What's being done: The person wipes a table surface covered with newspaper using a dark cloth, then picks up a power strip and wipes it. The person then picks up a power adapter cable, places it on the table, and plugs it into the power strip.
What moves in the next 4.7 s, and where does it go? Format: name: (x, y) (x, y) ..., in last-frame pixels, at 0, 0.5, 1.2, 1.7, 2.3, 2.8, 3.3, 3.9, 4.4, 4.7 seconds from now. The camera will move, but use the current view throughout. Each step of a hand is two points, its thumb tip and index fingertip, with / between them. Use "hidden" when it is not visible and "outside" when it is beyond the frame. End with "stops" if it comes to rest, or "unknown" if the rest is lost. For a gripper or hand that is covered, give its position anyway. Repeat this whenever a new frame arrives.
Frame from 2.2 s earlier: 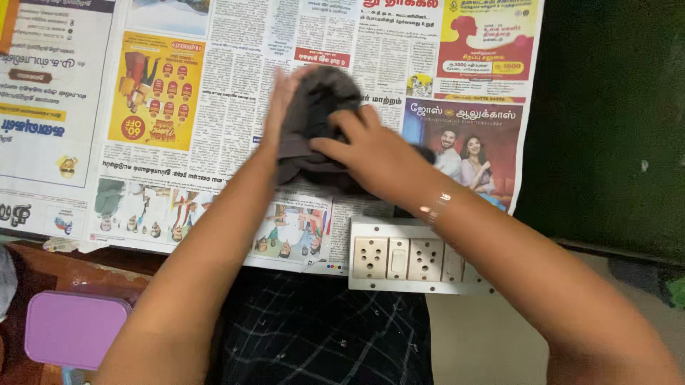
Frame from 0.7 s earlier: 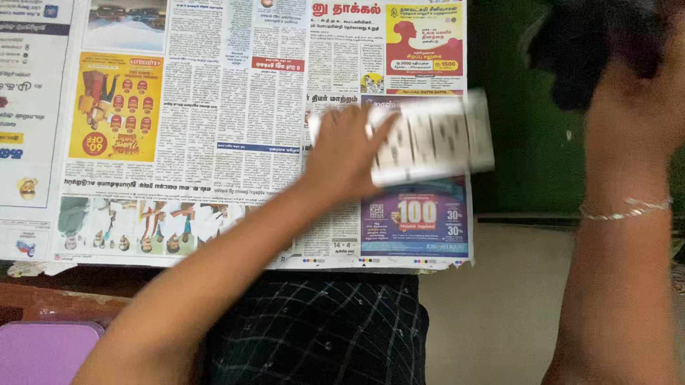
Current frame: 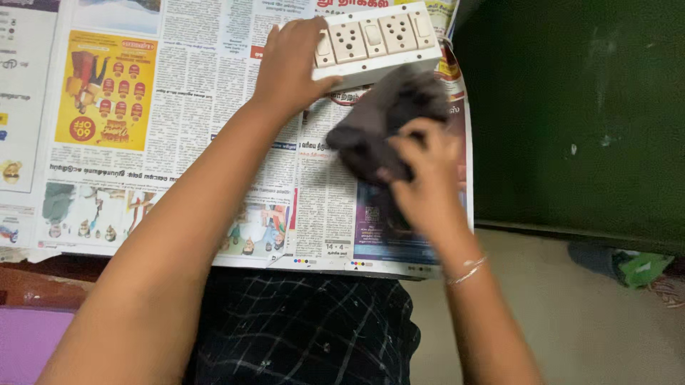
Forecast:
dark cloth: (387, 126) (273, 210) (268, 235) (437, 282) (241, 211) (280, 181) (388, 130) (142, 137) outside outside
white power strip: (369, 45) (338, 56) stops
left hand: (333, 80)/(320, 29) (250, 150)/(254, 142) (218, 204)/(232, 186) (233, 239)/(239, 225) (321, 375)/(343, 350) (183, 222)/(191, 210) (160, 207)/(168, 197) (54, 299)/(52, 289) outside outside
right hand: (384, 177)/(386, 146) (260, 237)/(240, 200) (275, 254)/(257, 238) (406, 288)/(424, 267) (253, 256)/(230, 223) (273, 212)/(262, 177) (364, 157)/(387, 144) (155, 174)/(104, 134) outside outside

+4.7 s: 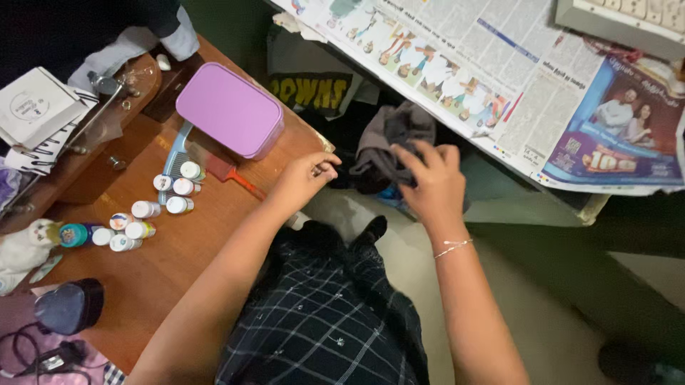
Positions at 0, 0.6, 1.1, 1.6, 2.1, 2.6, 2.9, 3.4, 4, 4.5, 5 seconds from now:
dark cloth: (396, 150) (497, 6) (425, 5) outside outside outside outside outside outside outside outside
left hand: (334, 174)/(338, 163) (383, 100)/(383, 93) (335, 53)/(328, 35) outside outside outside outside outside outside outside (239, 4)/outside
right hand: (405, 183)/(394, 146) (481, 45)/(495, 3) (408, 24)/outside outside outside outside outside outside outside outside (266, 12)/outside

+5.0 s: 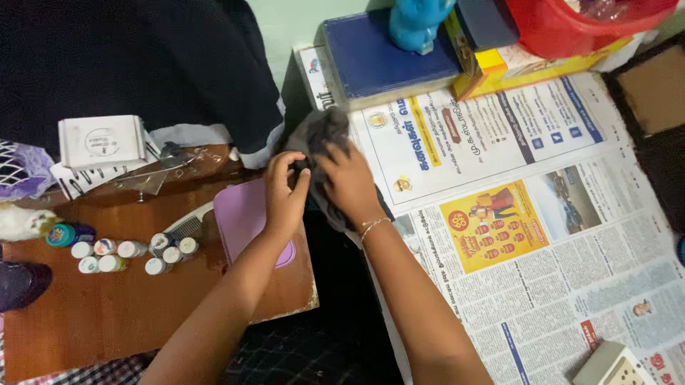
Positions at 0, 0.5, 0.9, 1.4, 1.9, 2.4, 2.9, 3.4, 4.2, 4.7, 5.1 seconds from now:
dark cloth: (326, 163) (493, 172) (345, 240) (456, 245) (547, 274) (369, 303) (538, 374) outside outside outside outside
white power strip: (615, 367) (615, 367) (615, 367) (615, 367) (615, 367) (615, 367) (615, 367) (615, 367) outside outside outside
left hand: (308, 171)/(303, 156) (308, 183)/(304, 168) (325, 187)/(323, 173) (369, 201)/(372, 190) (375, 197)/(383, 191) (387, 210)/(394, 206) (457, 294)/(467, 292) outside outside/(645, 380) outside/(651, 377) outside/(653, 374)
right hand: (331, 181)/(320, 151) (477, 170)/(493, 150) (361, 255)/(349, 228) (444, 274)/(448, 244) (520, 282)/(539, 265) (384, 329)/(373, 301) outside/(533, 369) outside outside outside outside

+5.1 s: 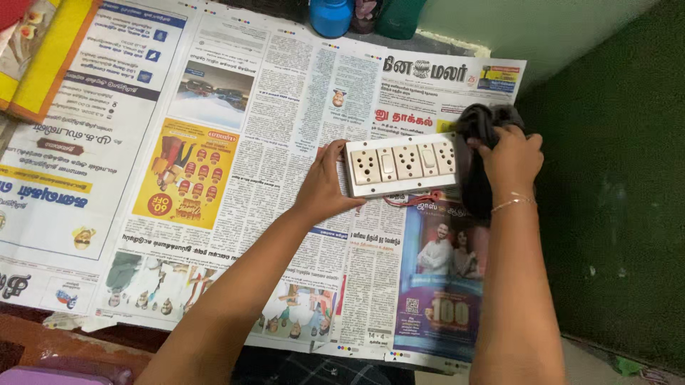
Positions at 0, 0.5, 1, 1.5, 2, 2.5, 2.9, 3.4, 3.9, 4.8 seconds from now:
dark cloth: (484, 150) (405, 225) (414, 262) stops
white power strip: (405, 166) (416, 163) (414, 161) (416, 162) (423, 174) (424, 174) (417, 173) (451, 218) (449, 230) (457, 208)
left hand: (363, 206)/(343, 141) (368, 202)/(347, 139) (370, 202)/(348, 137) (369, 201)/(349, 138) (361, 204)/(362, 188) (364, 201)/(363, 189) (374, 216)/(366, 188) (447, 329)/(440, 293) (448, 313)/(453, 266) (392, 194)/(400, 191)
right hand: (468, 142)/(489, 127) (394, 254)/(406, 226) (467, 199)/(479, 155) (477, 196)/(487, 150) (467, 199)/(505, 158) (469, 205)/(499, 174) (465, 199)/(509, 170) (476, 147)/(477, 126) (449, 164)/(440, 144) (501, 144)/(498, 131)

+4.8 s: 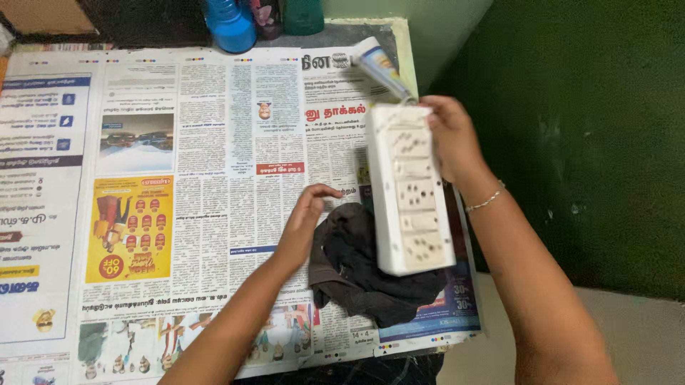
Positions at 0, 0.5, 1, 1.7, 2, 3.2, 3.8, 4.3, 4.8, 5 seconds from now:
dark cloth: (369, 267) (369, 267) (357, 258) (301, 215) (384, 223) (300, 167) (423, 212) (417, 228) (403, 152) (345, 127)
white power strip: (409, 188) (356, 139) (346, 146) (345, 145) (343, 145) (356, 150) (347, 152) (359, 155) (348, 126) (351, 124)
left hand: (320, 200)/(335, 191) (293, 145)/(297, 141) (280, 145)/(290, 130) (276, 153)/(282, 137) (265, 149)/(279, 134) (270, 154)/(276, 136) (298, 168)/(272, 131) (312, 191)/(295, 123) (287, 115)/(294, 155) (290, 113)/(299, 148)
right hand: (426, 117)/(420, 105) (421, 152)/(435, 145) (335, 256)/(349, 219) (299, 193)/(294, 167) (391, 189)/(398, 173) (296, 138)/(294, 121) (460, 167)/(456, 156) (457, 184)/(448, 173) (450, 122)/(469, 111) (326, 147)/(354, 116)

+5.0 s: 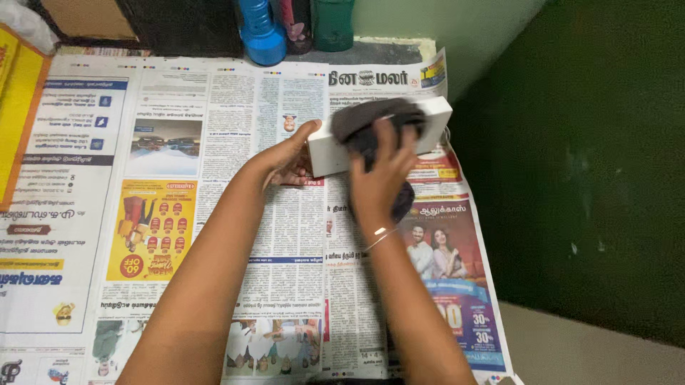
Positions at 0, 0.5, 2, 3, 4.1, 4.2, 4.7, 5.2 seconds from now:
dark cloth: (377, 139) (435, 168) (444, 179) (443, 176) (444, 177) (445, 177) (410, 186) (315, 187)
white power strip: (380, 136) (382, 135) (386, 81) (384, 66) (374, 69) stops
left hand: (322, 122)/(326, 157) (317, 118)/(320, 162) (340, 108)/(326, 53) (331, 97)/(326, 44) (323, 101)/(318, 32) (322, 100)/(318, 25) (379, 202)/(363, 155) (322, 196)/(285, 166)
right hand: (353, 157)/(384, 129) (446, 160)/(470, 144) (437, 189)/(450, 159) (433, 186)/(444, 158) (431, 186)/(443, 158) (431, 186)/(444, 158) (411, 181)/(430, 162) (442, 114)/(443, 101)

